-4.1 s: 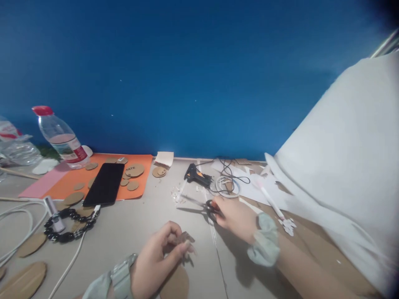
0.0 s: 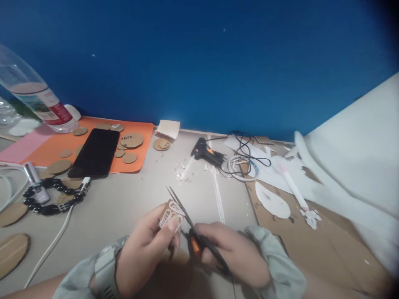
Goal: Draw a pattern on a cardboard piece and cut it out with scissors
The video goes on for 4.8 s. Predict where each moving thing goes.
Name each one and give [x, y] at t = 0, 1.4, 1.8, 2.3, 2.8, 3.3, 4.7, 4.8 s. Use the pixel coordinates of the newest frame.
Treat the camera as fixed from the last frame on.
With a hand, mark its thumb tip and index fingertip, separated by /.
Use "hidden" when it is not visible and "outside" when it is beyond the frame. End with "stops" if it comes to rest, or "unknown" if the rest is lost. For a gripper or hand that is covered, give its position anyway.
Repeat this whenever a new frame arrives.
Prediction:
black-handled scissors: [194, 230] [195, 235] [193, 233] [192, 233] [192, 233] [192, 233] [200, 214] [199, 214]
patterned cardboard piece: [172, 217] [171, 221] [170, 219] [170, 219] [169, 218] [169, 218] [182, 195] [181, 196]
left hand: [179, 215]/[176, 239] [175, 212]/[174, 238] [174, 211]/[174, 237] [174, 209]/[174, 235] [175, 209]/[175, 233] [174, 210]/[173, 234] [186, 193]/[188, 204] [185, 193]/[187, 205]
right hand: [192, 254]/[203, 256] [193, 264]/[201, 261] [193, 260]/[200, 261] [192, 257]/[200, 260] [191, 258]/[199, 260] [191, 256]/[201, 261] [199, 230]/[209, 239] [198, 230]/[209, 239]

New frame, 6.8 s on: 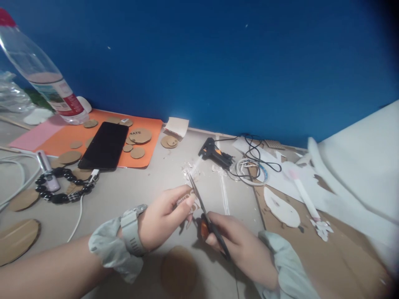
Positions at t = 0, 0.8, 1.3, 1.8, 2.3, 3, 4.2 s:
left hand: [196, 196]/[198, 207] [193, 191]/[192, 208] [192, 191]/[190, 208] [192, 192]/[195, 204] [197, 200]/[198, 215] [194, 195]/[196, 210] [193, 193]/[192, 209]

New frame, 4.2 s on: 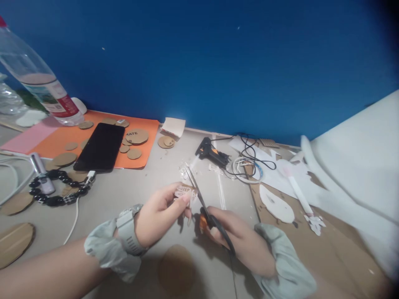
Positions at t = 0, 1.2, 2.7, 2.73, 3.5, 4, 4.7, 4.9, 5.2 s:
patterned cardboard piece: [185, 194] [182, 192] [185, 184] [185, 184] [184, 184] [184, 183] stops
left hand: [190, 192]/[189, 208] [187, 190]/[187, 204] [184, 185]/[185, 207] [184, 185]/[185, 207] [183, 186]/[184, 208] [182, 184]/[183, 207] [180, 182]/[180, 205] stops

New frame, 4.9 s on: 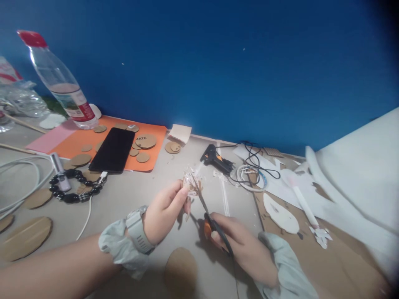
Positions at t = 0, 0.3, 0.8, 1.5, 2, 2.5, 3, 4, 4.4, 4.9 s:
patterned cardboard piece: [191, 187] [192, 186] [192, 187] [194, 187] [197, 185] [198, 185] [198, 187] [199, 189] stops
left hand: [187, 186]/[187, 207] [186, 185]/[186, 206] [185, 183]/[186, 204] [183, 181]/[184, 198] [190, 191]/[192, 207] [191, 192]/[192, 209] [189, 192]/[190, 216] stops
right hand: [205, 228]/[214, 238] [205, 230]/[215, 240] [204, 231]/[216, 242] [203, 235]/[217, 246] [204, 230]/[213, 241] [205, 230]/[212, 241] [205, 231]/[209, 240] stops

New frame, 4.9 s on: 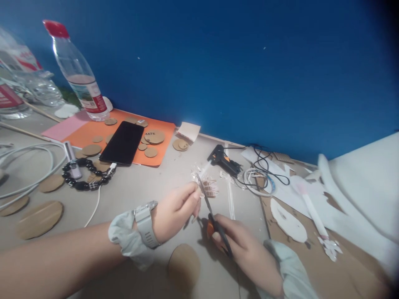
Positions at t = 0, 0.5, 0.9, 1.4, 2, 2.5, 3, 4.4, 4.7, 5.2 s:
black-handled scissors: [212, 216] [212, 215] [212, 216] [213, 215] [213, 216] [213, 216] [213, 216] [236, 199] [241, 200] [240, 199]
tiny cardboard cutout: hidden hidden hidden hidden hidden hidden hidden [216, 225] [217, 220] [214, 216]
left hand: [199, 190]/[196, 212] [200, 192]/[196, 212] [200, 194]/[195, 214] [200, 193]/[196, 214] [202, 197]/[196, 215] [203, 199]/[197, 217] [203, 197]/[197, 216] [215, 229]/[208, 242] [214, 219]/[208, 232] [209, 212]/[204, 227]
right hand: [208, 228]/[212, 238] [208, 228]/[213, 239] [210, 227]/[211, 238] [210, 227]/[212, 238] [210, 226]/[212, 238] [210, 226]/[212, 239] [210, 225]/[214, 238] [217, 215]/[223, 222] [221, 211]/[226, 221] [222, 210]/[226, 221]

